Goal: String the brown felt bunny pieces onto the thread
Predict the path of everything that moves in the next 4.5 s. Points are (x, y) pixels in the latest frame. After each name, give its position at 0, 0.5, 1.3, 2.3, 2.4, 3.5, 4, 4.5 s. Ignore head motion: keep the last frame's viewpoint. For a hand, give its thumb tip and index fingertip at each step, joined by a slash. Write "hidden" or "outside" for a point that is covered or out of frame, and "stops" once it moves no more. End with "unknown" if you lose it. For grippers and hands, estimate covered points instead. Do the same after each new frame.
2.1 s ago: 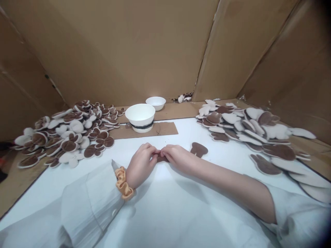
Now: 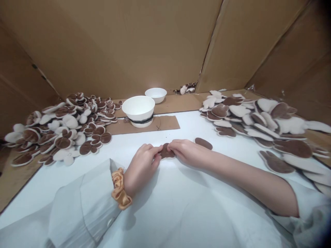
left hand: (158, 155)/(165, 149) (160, 154)/(163, 155) (160, 151)/(163, 152) stops
right hand: (174, 150)/(172, 155) (175, 150)/(173, 155) (172, 151)/(172, 154) (170, 152)/(172, 154) (170, 152)/(173, 152) (171, 149)/(170, 142) (171, 149)/(170, 152) (171, 146)/(170, 155)

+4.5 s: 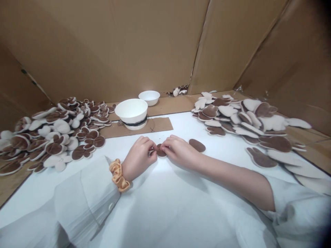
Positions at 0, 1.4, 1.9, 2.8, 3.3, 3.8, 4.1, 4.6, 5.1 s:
brown felt bunny piece: (161, 151) (161, 151) (159, 150) (159, 149) (161, 150) (159, 149) (157, 149) (153, 149) (164, 140)
left hand: (154, 151)/(156, 152) (156, 152)/(156, 152) (156, 152)/(156, 153) (155, 151)/(155, 152) (155, 151)/(156, 152) (156, 152)/(156, 152) (154, 152)/(155, 152) (149, 149)/(151, 147) (130, 143)/(133, 141)
right hand: (164, 147)/(163, 155) (164, 150)/(162, 155) (162, 152)/(161, 150) (165, 148)/(163, 149) (167, 140)/(165, 140) (159, 153)/(159, 148) (158, 152)/(158, 152) (155, 149)/(157, 152) (166, 141)/(162, 144)

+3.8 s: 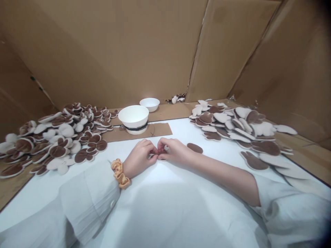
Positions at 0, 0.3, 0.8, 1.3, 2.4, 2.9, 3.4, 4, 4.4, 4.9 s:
brown felt bunny piece: (159, 152) (157, 153) (154, 153) (165, 143) (158, 140) (157, 138) (153, 145) (150, 157) (149, 155) (149, 158)
thin dark thread: hidden hidden hidden hidden hidden (145, 148) (146, 156) (147, 163) stops
left hand: (157, 155)/(157, 156) (155, 155)/(156, 155) (151, 152)/(152, 151) (132, 147)/(134, 145) (142, 152)/(143, 156) (140, 159)/(140, 164) (143, 167)/(144, 172) (147, 170)/(150, 175) (146, 161)/(142, 162) (149, 165)/(149, 171)
right hand: (159, 156)/(160, 152) (159, 156)/(158, 155) (156, 152)/(157, 155) (167, 145)/(162, 147) (159, 140)/(155, 142) (159, 137)/(155, 139) (156, 144)/(152, 147) (153, 155)/(150, 159) stops

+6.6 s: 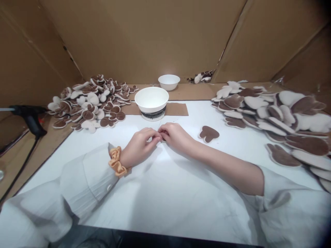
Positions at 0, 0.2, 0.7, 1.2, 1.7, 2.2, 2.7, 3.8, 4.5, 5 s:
brown felt bunny piece: (162, 136) (159, 135) (162, 130) (164, 127) (163, 128) (158, 126) (160, 125) (162, 123) (163, 123) (162, 130)
white bowl with dark band: (152, 103) (152, 103) (152, 103) (152, 103) (152, 103) (147, 107) (147, 107) (143, 107) stops
left hand: (160, 138)/(162, 140) (159, 129)/(160, 134) (153, 128)/(155, 130) (157, 141)/(163, 142) (157, 129)/(159, 134) (160, 130)/(160, 131) (157, 128)/(157, 130) (155, 128)/(154, 133) (157, 132)/(156, 137) (154, 131)/(157, 134)
right hand: (162, 134)/(159, 138) (161, 134)/(158, 139) (162, 129)/(159, 131) (163, 125)/(164, 128) (166, 127)/(162, 129) (162, 127)/(159, 127) (162, 129)/(156, 122) (158, 127)/(162, 119) (159, 125)/(163, 118) (161, 138)/(158, 123)

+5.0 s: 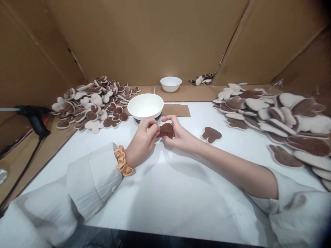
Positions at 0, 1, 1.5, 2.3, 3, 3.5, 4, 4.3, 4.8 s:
brown felt bunny piece: (165, 131) (162, 138) (169, 135) (198, 139) (238, 126) (208, 135) (192, 140) stops
white bowl with dark band: (145, 109) (145, 110) (145, 109) (135, 100) (139, 99) (154, 97) (156, 93) stops
thin dark thread: hidden hidden hidden (173, 125) (176, 140) (174, 115) stops
left hand: (157, 132)/(161, 134) (158, 134)/(159, 139) (165, 138)/(166, 136) (158, 112)/(162, 113) (163, 114)/(166, 111) (149, 102)/(152, 100) (168, 113)/(168, 114) (184, 140)/(187, 139) (185, 139)/(190, 139)
right hand: (164, 139)/(162, 124) (167, 140)/(166, 143) (172, 143)/(170, 134) (202, 147)/(201, 134) (230, 137)/(260, 118) (208, 145)/(216, 129) (195, 147)/(194, 138) (197, 141)/(189, 139) (199, 138)/(193, 143)

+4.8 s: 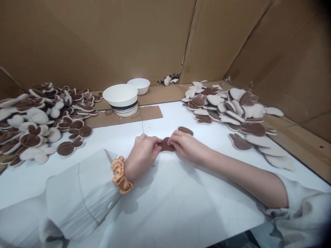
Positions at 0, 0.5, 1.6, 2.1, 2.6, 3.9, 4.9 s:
brown felt bunny piece: (166, 145) (166, 144) (169, 142) (167, 141) (169, 142) (165, 141) (169, 136)
thin dark thread: (142, 125) (142, 125) (142, 125) (142, 125) (142, 125) (142, 125) (146, 147)
left hand: (160, 146)/(164, 144) (163, 146)/(163, 151) (165, 144)/(165, 146) (165, 143)/(166, 145) (165, 143)/(165, 146) (133, 139)/(134, 138) (151, 182)/(153, 188)
right hand: (173, 142)/(169, 148) (171, 148)/(174, 148) (170, 146)/(167, 141) (171, 142)/(171, 140) (169, 144)/(167, 141) (168, 140)/(168, 142) (173, 136)/(170, 138)

